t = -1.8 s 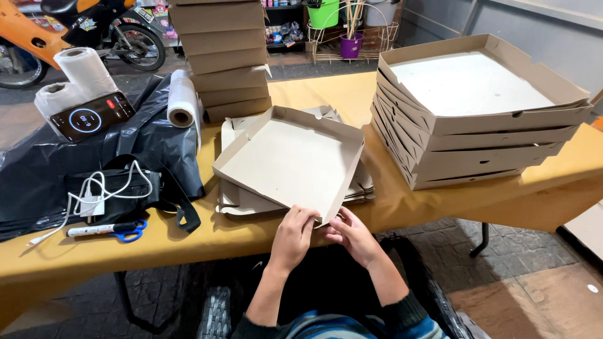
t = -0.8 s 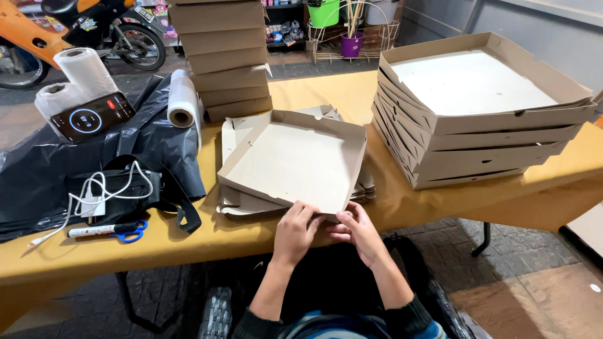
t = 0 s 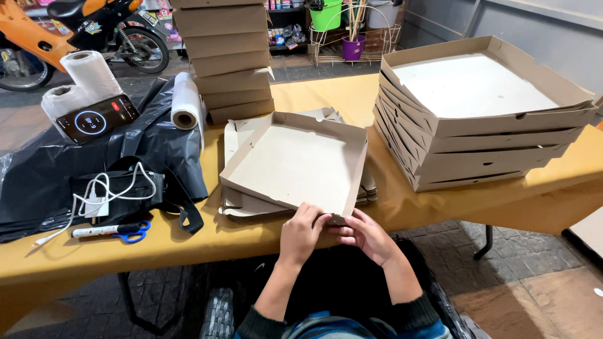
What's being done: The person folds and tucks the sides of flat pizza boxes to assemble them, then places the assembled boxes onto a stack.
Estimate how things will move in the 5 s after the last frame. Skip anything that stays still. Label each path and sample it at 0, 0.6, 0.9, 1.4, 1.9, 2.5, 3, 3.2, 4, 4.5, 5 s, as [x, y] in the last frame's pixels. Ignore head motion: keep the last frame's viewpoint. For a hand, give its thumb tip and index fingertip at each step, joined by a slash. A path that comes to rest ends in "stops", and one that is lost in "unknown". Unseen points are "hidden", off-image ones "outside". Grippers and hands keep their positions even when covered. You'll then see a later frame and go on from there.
brown cardboard pizza box: [297, 166] [297, 165] [296, 166] [296, 165] [298, 165] [299, 164] [299, 153] [309, 136] [481, 75] [501, 74] [501, 73]
left hand: [332, 217]/[323, 218] [335, 221]/[337, 217] [334, 217]/[336, 216] [326, 224]/[342, 207] [316, 213]/[323, 201] [264, 200]/[260, 193] [244, 200]/[231, 186] [263, 205]/[247, 188] [436, 137]/[414, 123] [462, 120]/[448, 109] [460, 116]/[455, 84]
right hand: [345, 218]/[338, 205] [340, 217]/[337, 206] [343, 219]/[337, 208] [333, 215]/[334, 215] [338, 206]/[338, 211] [360, 202]/[355, 206] [383, 191]/[373, 181] [400, 169]/[392, 182] outside/[596, 94] outside [577, 100]/[602, 93]

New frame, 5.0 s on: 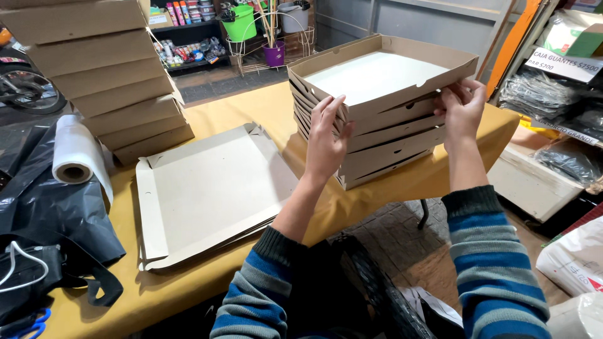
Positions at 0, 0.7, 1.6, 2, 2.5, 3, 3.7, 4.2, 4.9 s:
brown cardboard pizza box: [217, 191] [217, 191] [212, 195] [215, 192] [213, 194] [211, 193] [206, 206] [211, 207] [212, 204]
left hand: [354, 122]/[342, 94] [332, 122]/[332, 101] [277, 219]/[272, 201] [258, 228]/[256, 214] [255, 232]/[254, 221] [241, 215]/[242, 217] [227, 230]/[224, 234] [243, 234]/[240, 238] [240, 243]/[235, 242]
right hand: [446, 90]/[462, 82] [434, 106]/[443, 89] [310, 174]/[306, 167] [299, 185]/[302, 184] [304, 192]/[300, 192] [300, 196]/[298, 189] [302, 205]/[300, 210] [289, 214]/[303, 202] [295, 210]/[303, 206]

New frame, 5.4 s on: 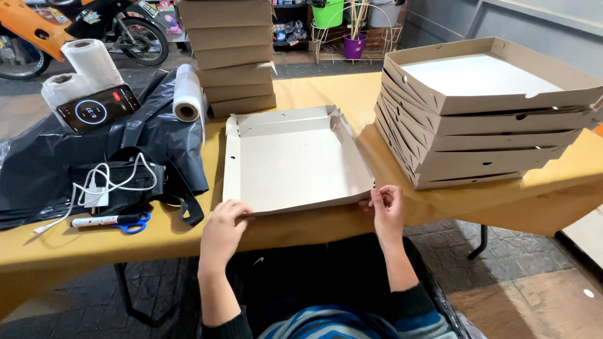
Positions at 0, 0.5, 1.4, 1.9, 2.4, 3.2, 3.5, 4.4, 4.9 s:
brown cardboard pizza box: [294, 166] [297, 166] [284, 162] [288, 161] [301, 154] [306, 165] [310, 165] [298, 170] [289, 166]
left hand: [253, 219]/[254, 218] [308, 237]/[315, 235] [313, 218]/[319, 216] [312, 215]/[326, 203] [313, 219]/[324, 199] [284, 211]/[287, 204] [265, 211]/[266, 210] [269, 230]/[276, 233] [308, 231]/[313, 231]
right hand: [376, 189]/[381, 191] [366, 194]/[369, 187] [327, 213]/[327, 204] [328, 214]/[326, 206] [320, 211]/[331, 206] [380, 192]/[372, 192] [386, 191]/[373, 198] [376, 193]/[375, 190] [333, 213]/[339, 203]

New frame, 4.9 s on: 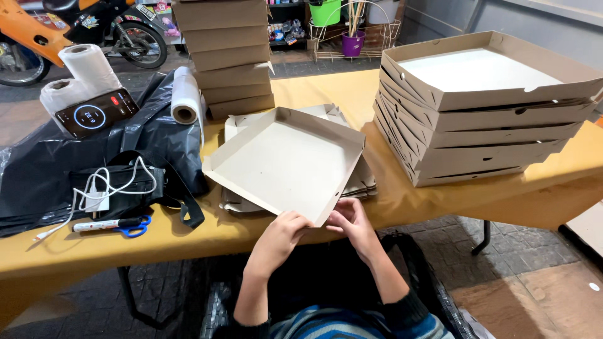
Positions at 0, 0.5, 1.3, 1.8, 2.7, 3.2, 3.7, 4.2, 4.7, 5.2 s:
brown cardboard pizza box: [287, 166] [290, 165] [298, 160] [307, 159] [299, 163] [299, 164] [318, 173] [313, 172] [302, 164] [298, 164]
left hand: [308, 230]/[313, 230] [310, 230]/[323, 219] [310, 216]/[325, 205] [312, 217]/[328, 206] [323, 217]/[325, 214] [277, 212]/[279, 206] [271, 237]/[266, 234] [305, 244]/[302, 237] [326, 234]/[322, 228] [332, 239]/[334, 232]
right hand: [333, 212]/[338, 201] [322, 217]/[333, 211] [330, 213]/[340, 206] [329, 212]/[343, 210] [336, 208]/[346, 211] [361, 199]/[365, 200] [400, 187]/[398, 192] [366, 197]/[383, 180] [327, 215]/[353, 184] [336, 221]/[353, 192]

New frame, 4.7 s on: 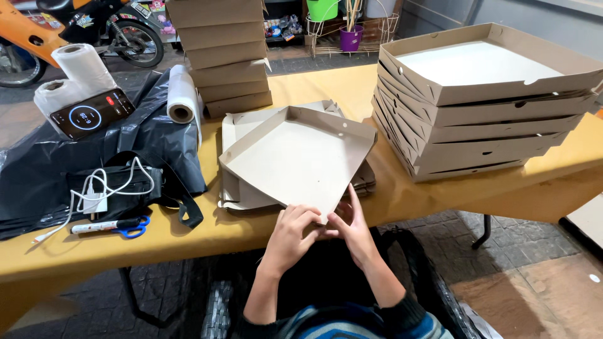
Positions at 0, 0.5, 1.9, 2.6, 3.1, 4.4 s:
left hand: [324, 232]/[320, 225] [331, 237]/[333, 229] [314, 219]/[321, 212] [317, 218]/[327, 213] [323, 219]/[327, 215] [328, 219]/[327, 216]
right hand: [325, 212]/[351, 181] [335, 218]/[351, 189] [328, 214]/[352, 183] [322, 211]/[360, 183] [330, 213]/[357, 187] [339, 205]/[351, 184]

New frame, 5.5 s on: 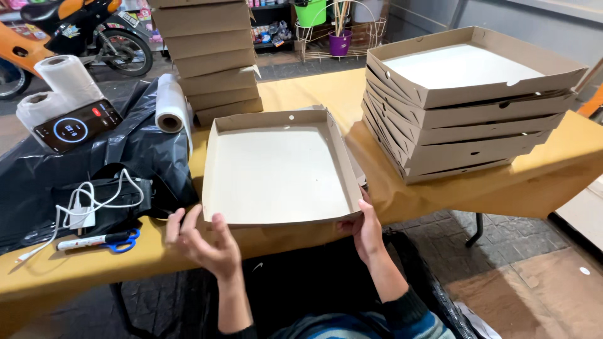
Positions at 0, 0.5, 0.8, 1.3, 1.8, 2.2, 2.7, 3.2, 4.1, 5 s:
brown cardboard pizza box: [277, 169] [300, 137] [369, 75] [485, 22] [491, 41] [491, 52] [485, 59] stops
left hand: [215, 215]/[197, 209] [248, 229]/[220, 205] [326, 175]/[311, 166] [428, 93]/[420, 83] [440, 77]/[443, 67] [450, 76]/[449, 66] [437, 98]/[429, 74] [358, 178]/[356, 160] [301, 195]/[306, 189] [295, 187]/[298, 185]
right hand: [362, 199]/[355, 184] [411, 143]/[394, 122] [516, 80]/[485, 75] outside [585, 35]/[596, 31] [570, 54]/[563, 56] [558, 57]/[566, 53] [486, 88]/[494, 78] [373, 165]/[375, 152] [399, 159]/[404, 141]

